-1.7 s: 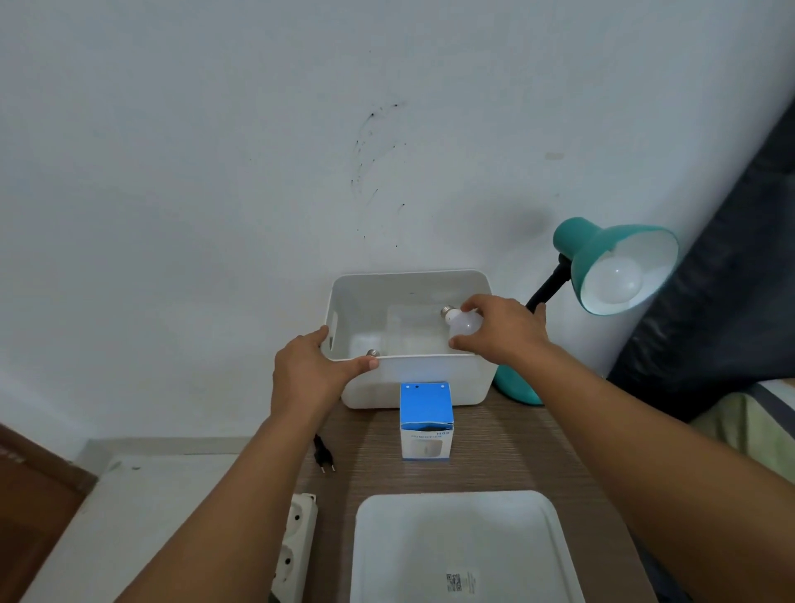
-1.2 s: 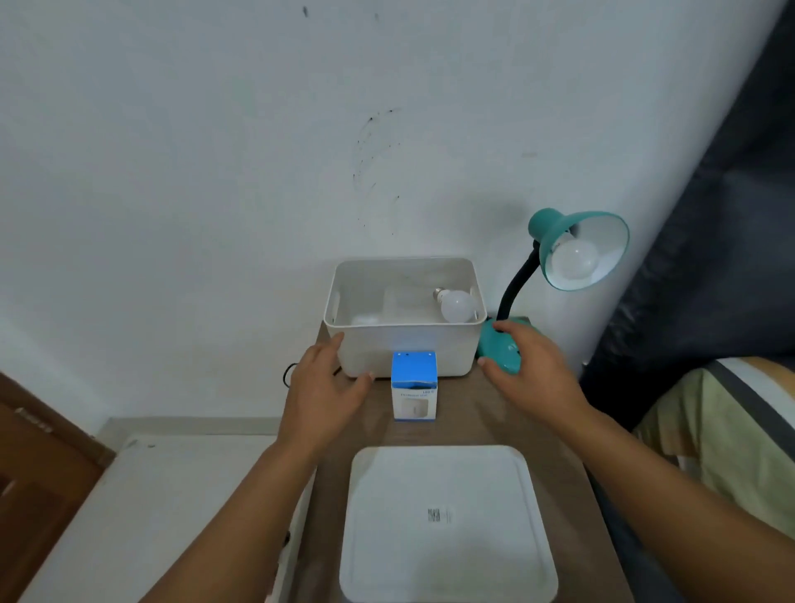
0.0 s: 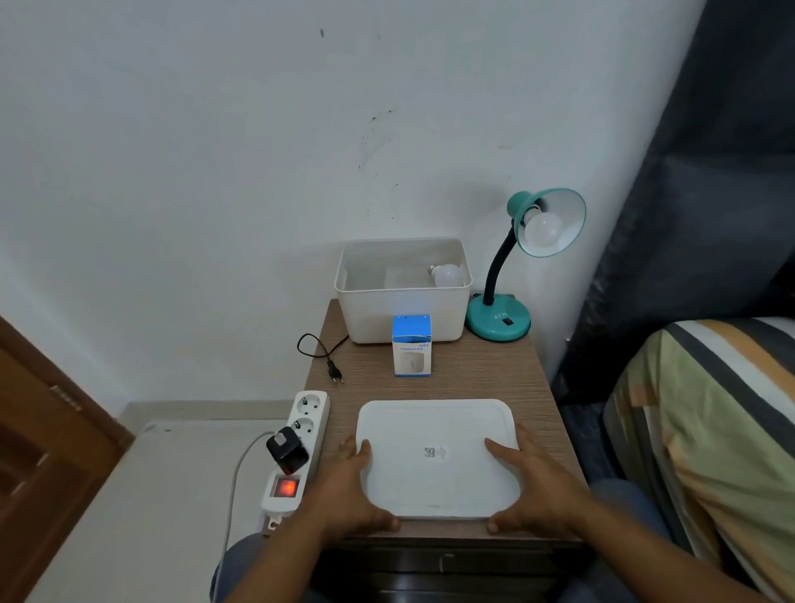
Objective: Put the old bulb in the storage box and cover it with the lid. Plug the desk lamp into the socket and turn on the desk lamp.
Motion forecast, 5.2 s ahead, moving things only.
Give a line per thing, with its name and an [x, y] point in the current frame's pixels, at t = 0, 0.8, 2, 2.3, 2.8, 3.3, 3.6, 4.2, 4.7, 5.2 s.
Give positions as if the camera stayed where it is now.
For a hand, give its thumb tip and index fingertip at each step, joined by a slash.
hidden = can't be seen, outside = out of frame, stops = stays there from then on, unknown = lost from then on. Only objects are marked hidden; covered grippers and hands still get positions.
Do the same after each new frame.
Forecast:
white storage box lid: [437, 456] [419, 308] [402, 268] stops
black lamp plug with cord: [334, 372] [334, 372] [334, 372] [334, 372] [334, 372] [332, 368] [336, 368] [307, 369] [309, 390] [312, 402]
left hand: [403, 516]/[359, 428] [379, 350]/[341, 284] [369, 295]/[345, 256] [369, 295]/[345, 258] [320, 339]/[305, 314] [295, 414]/[299, 387] [292, 411]/[297, 393] [291, 408]/[297, 395] stops
right hand: [483, 523]/[488, 430] [466, 346]/[483, 282] [432, 273]/[449, 252] [433, 274]/[449, 253] [388, 297]/[385, 275] [327, 363]/[332, 351] [322, 372]/[329, 370] [290, 381]/[296, 368] [304, 390]/[296, 385] [304, 400]/[300, 395]

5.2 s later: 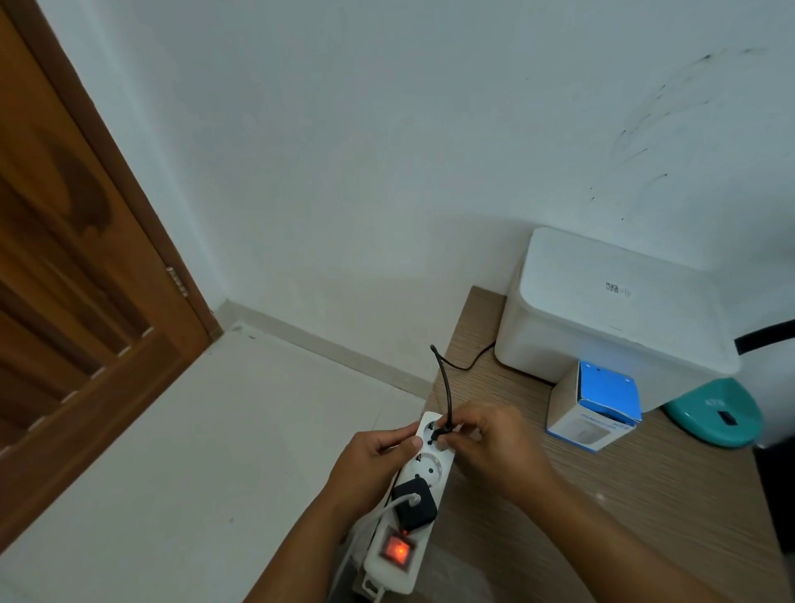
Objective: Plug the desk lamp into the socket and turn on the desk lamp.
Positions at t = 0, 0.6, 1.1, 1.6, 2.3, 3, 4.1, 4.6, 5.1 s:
left hand: [416, 437]/[424, 422] [416, 437]/[424, 422] [419, 440]/[430, 423] [460, 406]/[466, 384] [687, 538]/[676, 488] [714, 475]/[710, 407] [722, 497]/[698, 408] [731, 512]/[699, 407] [731, 512]/[699, 407]
right hand: [439, 434]/[433, 423] [434, 436]/[430, 422] [433, 433]/[431, 419] [557, 484]/[559, 443] [738, 579]/[747, 531] [744, 460]/[761, 426] [729, 454]/[742, 422] [711, 452]/[735, 414] [711, 449]/[736, 411]

